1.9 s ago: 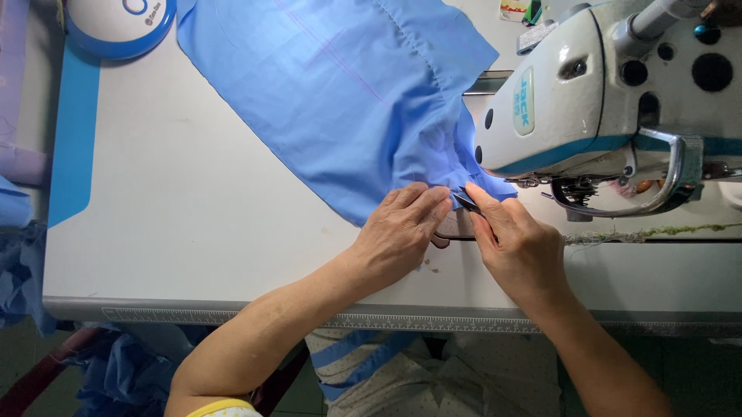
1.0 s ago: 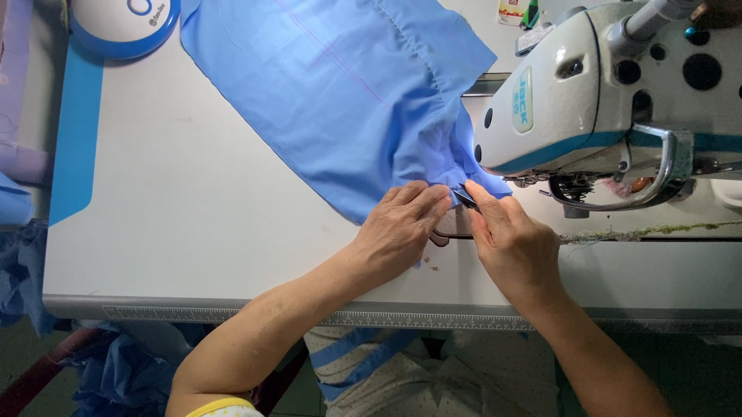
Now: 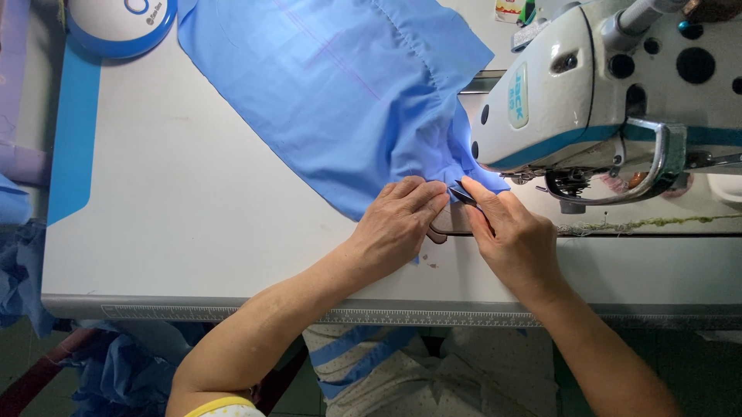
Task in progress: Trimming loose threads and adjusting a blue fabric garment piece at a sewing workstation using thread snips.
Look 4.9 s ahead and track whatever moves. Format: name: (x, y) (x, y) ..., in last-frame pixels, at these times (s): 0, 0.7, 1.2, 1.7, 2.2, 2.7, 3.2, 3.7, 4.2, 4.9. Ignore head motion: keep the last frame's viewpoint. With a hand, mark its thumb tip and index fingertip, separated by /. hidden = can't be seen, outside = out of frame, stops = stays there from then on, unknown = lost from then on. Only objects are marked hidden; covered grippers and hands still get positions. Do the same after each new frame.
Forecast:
red and blue thread snips: (473, 205) (469, 192) (483, 218) (481, 219) (475, 216) (476, 216) (475, 217) (474, 216) (480, 221) (492, 217)
left hand: (431, 209)/(443, 201) (441, 227)/(454, 213) (432, 214)/(443, 209) (436, 213)/(448, 206) (435, 215)/(445, 209) (437, 214)/(446, 209) (437, 216)/(446, 212) (437, 215)/(446, 210) (431, 220)/(447, 211) (426, 216)/(452, 214)
right hand: (470, 215)/(468, 182) (472, 202)/(466, 172) (475, 221)/(472, 194) (474, 228)/(472, 197) (470, 226)/(467, 196) (470, 225)/(469, 193) (468, 226)/(468, 196) (467, 223)/(468, 195) (470, 219)/(468, 193) (478, 214)/(478, 187)

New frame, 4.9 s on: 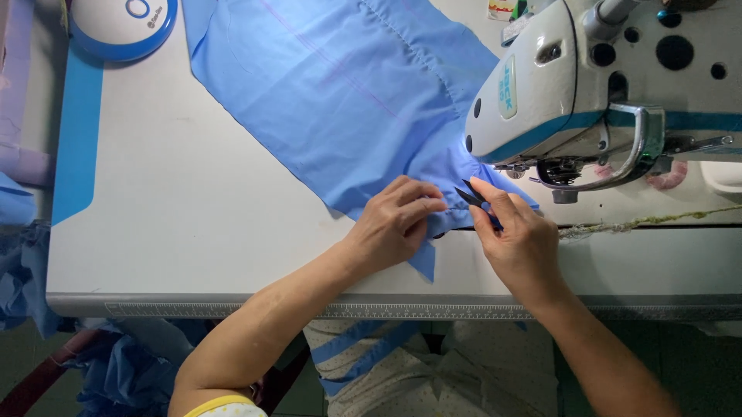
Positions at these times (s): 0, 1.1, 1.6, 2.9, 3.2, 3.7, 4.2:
red and blue thread snips: (487, 211) (484, 221) (481, 222) hidden (542, 210) stops
left hand: (422, 212)/(448, 209) (430, 221)/(446, 215) (429, 222)/(447, 215) (424, 225)/(434, 230) (425, 222)/(438, 226) (426, 225)/(438, 224) (406, 224)/(429, 214)
right hand: (474, 208)/(473, 181) (472, 223)/(467, 196) (472, 224)/(466, 197) (534, 213)/(538, 183) (446, 208)/(454, 206) (472, 195)/(474, 204) (519, 207)/(526, 211)

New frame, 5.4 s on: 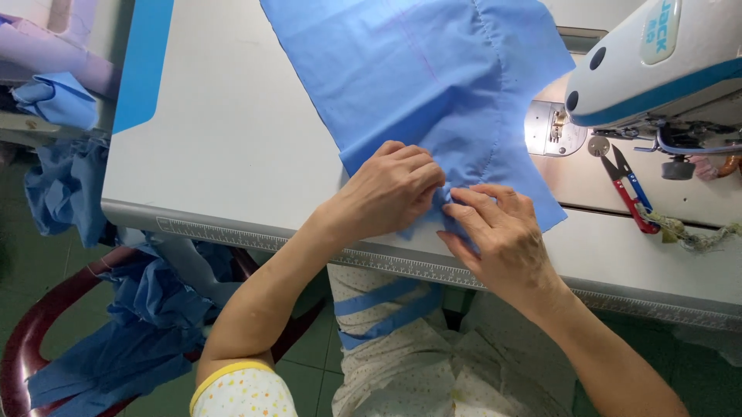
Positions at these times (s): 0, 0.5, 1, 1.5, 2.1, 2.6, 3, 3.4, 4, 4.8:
light blue fabric garment piece: (427, 87) (426, 89) (424, 85) (422, 81) (465, 63) (442, 98) (450, 101) stops
left hand: (431, 186)/(433, 185) (387, 194)/(397, 183) (426, 173)/(436, 162) (418, 194)/(420, 200) (419, 187)/(412, 196) (404, 225)/(433, 227) (424, 219)/(447, 216) (423, 222)/(447, 215) (417, 224)/(449, 216) (416, 226)/(449, 218)
right hand: (443, 230)/(445, 210) (459, 213)/(457, 210) (437, 197)/(453, 183) (453, 170)/(447, 172) (526, 137)/(522, 142) (461, 218)/(457, 176) (472, 226)/(458, 220) (459, 224)/(464, 218) (476, 215)/(486, 216) (502, 210)/(503, 215)

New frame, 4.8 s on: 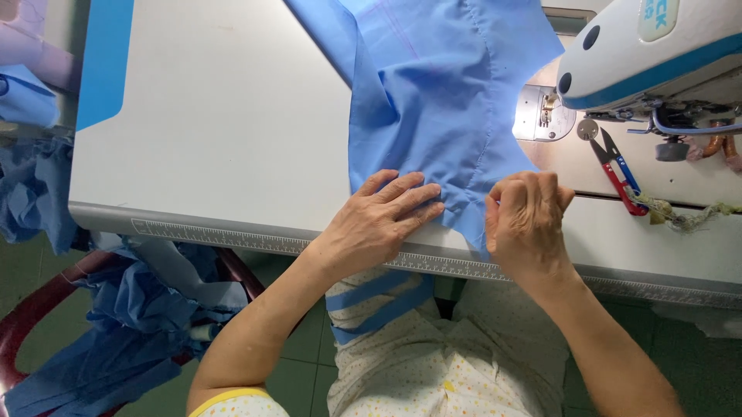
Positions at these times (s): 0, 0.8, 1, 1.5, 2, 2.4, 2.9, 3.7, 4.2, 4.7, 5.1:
light blue fabric garment piece: (438, 93) (436, 92) (436, 87) (418, 26) (416, 18) stops
left hand: (407, 218)/(442, 208) (424, 220)/(442, 205) (430, 216)/(435, 208) (440, 131)/(440, 125) (432, 131)/(434, 102) (429, 130)/(430, 99) (429, 131)/(432, 98) (426, 124)/(427, 90) (429, 128)/(431, 91) stops
right hand: (494, 198)/(495, 204) (478, 230)/(492, 204) (474, 242)/(471, 208) (491, 123)/(502, 90) (443, 128)/(448, 121) (468, 113)/(464, 100) (472, 109)/(468, 109) (463, 120)/(468, 113) (452, 123)/(459, 109) (473, 116)/(479, 103) (471, 115)/(468, 112)

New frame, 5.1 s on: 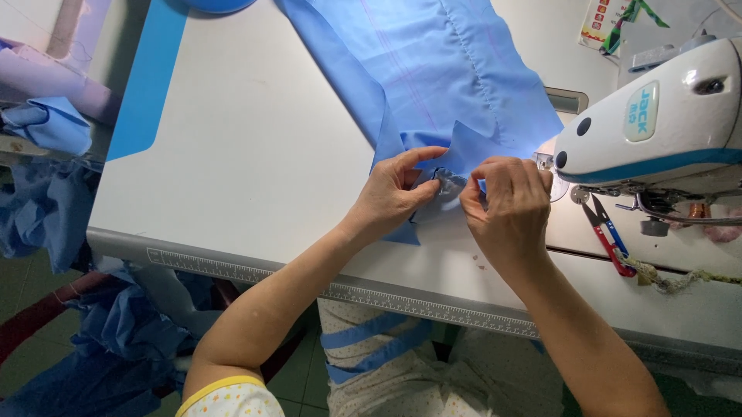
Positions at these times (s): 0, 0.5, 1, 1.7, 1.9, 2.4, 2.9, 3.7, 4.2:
light blue fabric garment piece: (431, 93) (430, 92) (429, 93) (423, 93) (424, 94) (424, 95) (425, 92) (422, 84) (441, 142)
left hand: (438, 185)/(441, 154) (435, 180)/(438, 150) (438, 183)/(443, 149) (436, 181)/(442, 148) (432, 180)/(435, 149) (430, 186)/(442, 155) (422, 176)/(433, 148) (407, 160)/(412, 133) (432, 252)/(457, 245)
right hand: (477, 176)/(475, 175) (492, 177)/(490, 177) (465, 177)/(468, 178) (473, 212)/(456, 224) (479, 211)/(464, 221) (471, 211)/(447, 219) (483, 246)/(450, 259) (582, 305)/(557, 314) (545, 267)/(542, 248)

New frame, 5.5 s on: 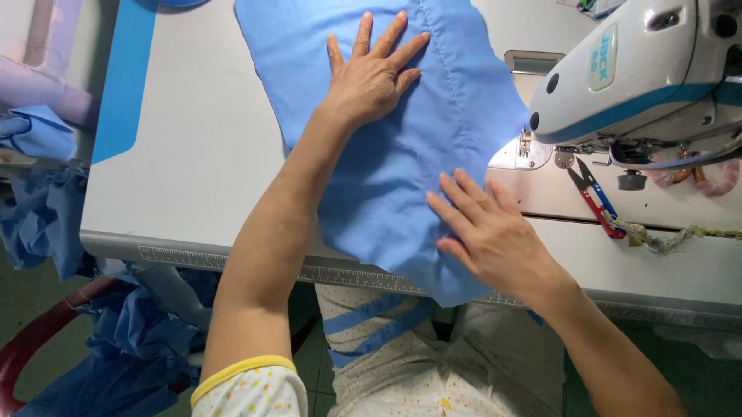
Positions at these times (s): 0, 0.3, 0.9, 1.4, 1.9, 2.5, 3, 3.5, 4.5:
light blue fabric garment piece: (392, 127) (391, 123) (388, 135) (390, 140) (402, 136) (402, 135) (403, 133) (402, 131) (405, 140)
red and blue thread snips: (595, 198) (595, 198) (595, 198) (580, 193) (506, 210) (506, 210) (507, 210) (513, 208) (518, 203)
left hand: (417, 68)/(426, 35) (414, 113)/(457, 81) (380, 209)/(405, 202) (423, 230)/(448, 220) (451, 230)/(476, 218) (452, 231)/(477, 219) (460, 231)/(478, 219) (461, 231)/(480, 216) (439, 252)/(470, 238)
right hand: (437, 243)/(428, 196) (495, 177)/(485, 149) (480, 229)/(456, 218) (588, 195)/(573, 179) (546, 221)/(497, 193) (545, 220)/(496, 193) (523, 210)/(493, 193) (517, 201)/(490, 188) (532, 209)/(513, 187)

